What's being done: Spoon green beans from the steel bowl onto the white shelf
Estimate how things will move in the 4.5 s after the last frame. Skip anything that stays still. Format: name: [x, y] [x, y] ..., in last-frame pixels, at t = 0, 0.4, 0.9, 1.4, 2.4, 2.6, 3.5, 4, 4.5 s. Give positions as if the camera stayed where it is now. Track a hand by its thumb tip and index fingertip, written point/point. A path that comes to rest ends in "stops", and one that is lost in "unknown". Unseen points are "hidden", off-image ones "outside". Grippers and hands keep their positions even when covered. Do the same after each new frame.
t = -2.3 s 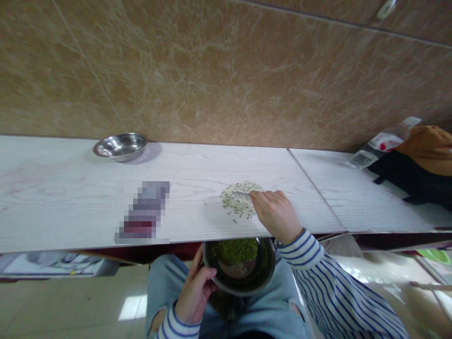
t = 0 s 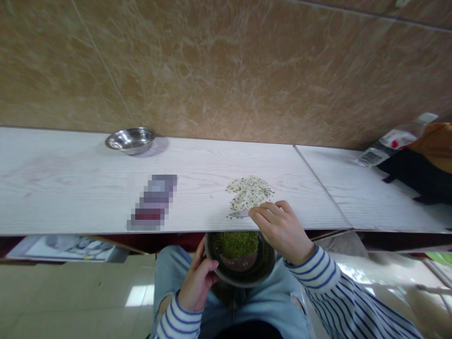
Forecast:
small flat scraper: [239, 214] [245, 216] [243, 210] [242, 213] [236, 213] [237, 206] [243, 207] [246, 210] [261, 213]
right hand: [255, 220]/[249, 215] [262, 224]/[256, 219] [259, 219]/[252, 213] [260, 222]/[252, 216] [251, 218]/[245, 212] [251, 213]/[246, 207] [258, 214]/[251, 208] [263, 217]/[256, 211] [279, 225]/[271, 216]

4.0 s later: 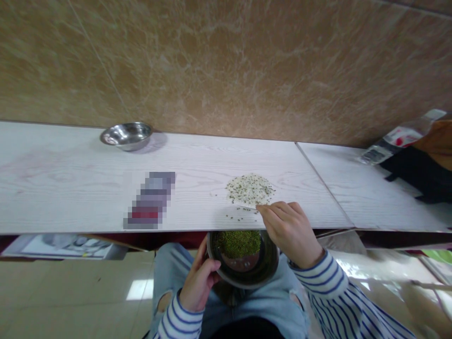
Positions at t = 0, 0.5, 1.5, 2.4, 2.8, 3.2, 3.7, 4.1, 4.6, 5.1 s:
large steel bowl with green beans: [243, 255] [245, 257] [246, 257] [244, 257] [243, 257] [239, 256] [239, 256] [242, 257] [233, 257] [223, 255]
small flat scraper: [246, 209] [262, 211] [262, 214] [255, 215] [247, 213] [234, 214] [231, 226] [246, 218] [226, 183] [198, 180]
left hand: [218, 260]/[210, 234] [222, 261]/[212, 234] [223, 261]/[214, 235] [221, 262]/[213, 235] [219, 262]/[211, 235] [216, 262]/[208, 235] [217, 262]/[207, 235] [218, 261]/[210, 233] [208, 261]/[200, 235] [198, 260]/[192, 235]
right hand: [265, 216]/[257, 209] [281, 224]/[273, 215] [282, 225]/[274, 218] [274, 226]/[266, 218] [264, 224]/[257, 216] [250, 226]/[243, 217] [251, 234]/[240, 226] [263, 229]/[255, 219] [233, 190]/[230, 184] [209, 181]/[207, 179]

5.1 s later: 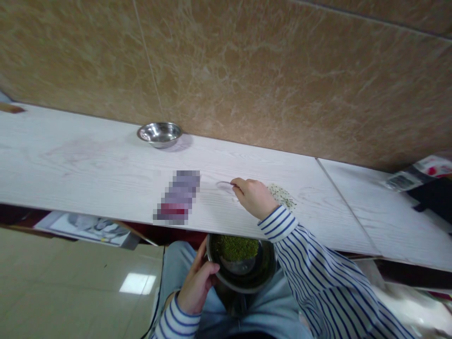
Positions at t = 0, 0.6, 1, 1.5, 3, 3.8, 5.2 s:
large steel bowl with green beans: [241, 262] [236, 256] [231, 259] [248, 263] [261, 260] [268, 259] [278, 263]
small flat scraper: [224, 185] [217, 212] [219, 237] [276, 230] [271, 196] [278, 193] [283, 206]
pile of mixed rice and green beans: [280, 196] [280, 196] [280, 196] [280, 196] [271, 190] [277, 199] [281, 191]
left hand: [217, 263]/[210, 236] [213, 260]/[205, 233] [210, 264]/[201, 235] [226, 265]/[218, 238] [239, 255]/[231, 234] [248, 257]/[239, 233] [256, 257]/[245, 236]
right hand: [235, 187]/[231, 184] [229, 216]/[224, 211] [236, 245]/[229, 241] [291, 241]/[284, 231] [278, 198]/[275, 195] [288, 195]/[283, 191] [297, 205]/[290, 203]

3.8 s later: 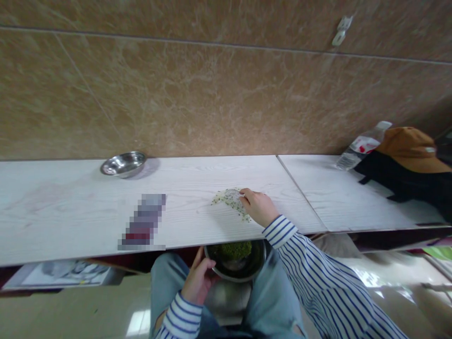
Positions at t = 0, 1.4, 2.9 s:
large steel bowl with green beans: [236, 258] [246, 259] [249, 261]
small flat scraper: [236, 196] [241, 206] [255, 204]
left hand: [215, 260]/[210, 240] [223, 259]/[218, 241] [226, 261]/[219, 243]
right hand: [242, 196]/[241, 193] [250, 203]/[247, 202] [268, 207]/[265, 205]

